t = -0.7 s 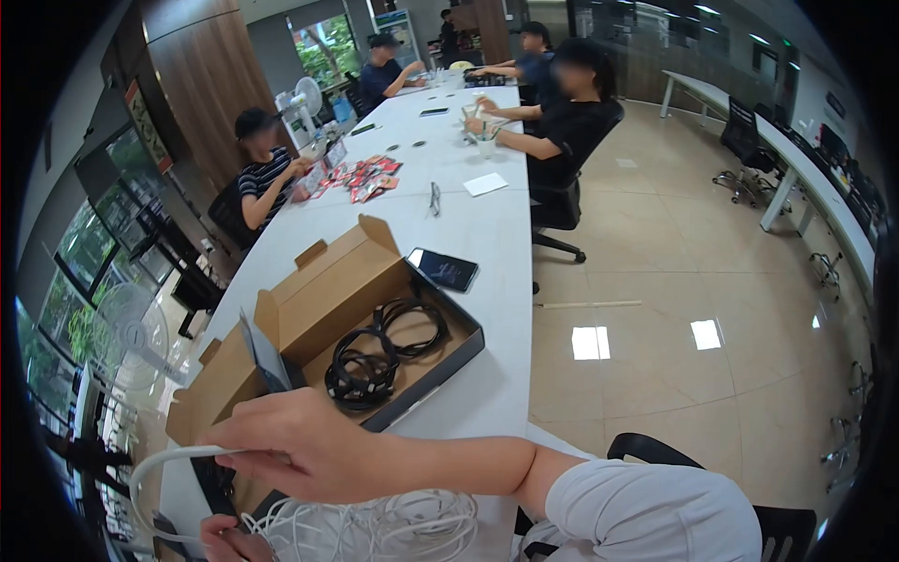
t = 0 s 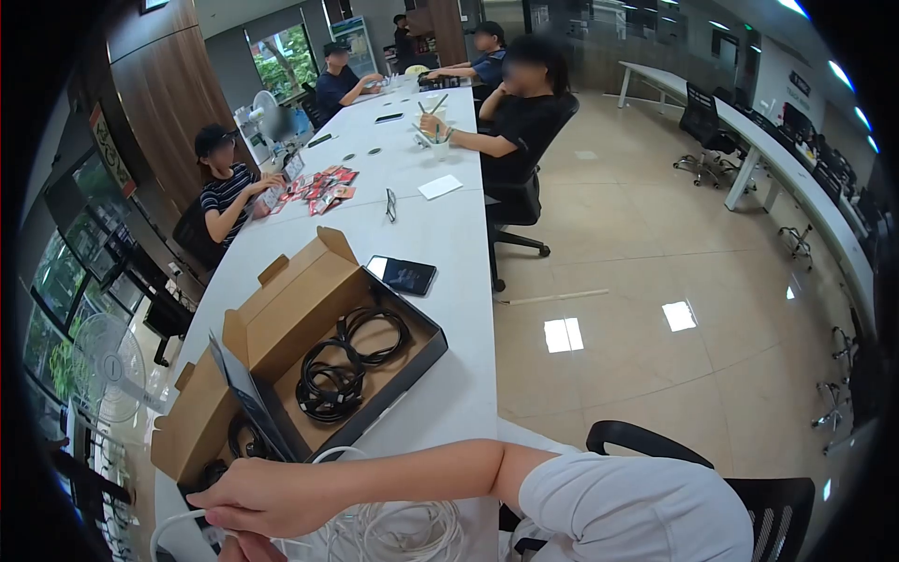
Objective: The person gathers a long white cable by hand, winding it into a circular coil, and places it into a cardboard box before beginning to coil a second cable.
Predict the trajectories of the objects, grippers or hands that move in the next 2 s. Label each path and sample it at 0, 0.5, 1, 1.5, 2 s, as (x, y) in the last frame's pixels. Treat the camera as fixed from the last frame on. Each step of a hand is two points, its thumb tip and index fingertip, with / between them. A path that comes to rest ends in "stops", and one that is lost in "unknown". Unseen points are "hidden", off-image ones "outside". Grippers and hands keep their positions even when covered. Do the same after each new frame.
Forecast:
long white cable: (166, 524) (138, 518) (159, 429) (259, 478) hidden
left hand: (238, 532)/(262, 539) (367, 503)/(328, 477) (397, 496)/(392, 480) (302, 503)/(300, 493) unknown
right hand: (219, 524)/(214, 520) (201, 486)/(205, 477) (223, 372)/(207, 390) outside unknown

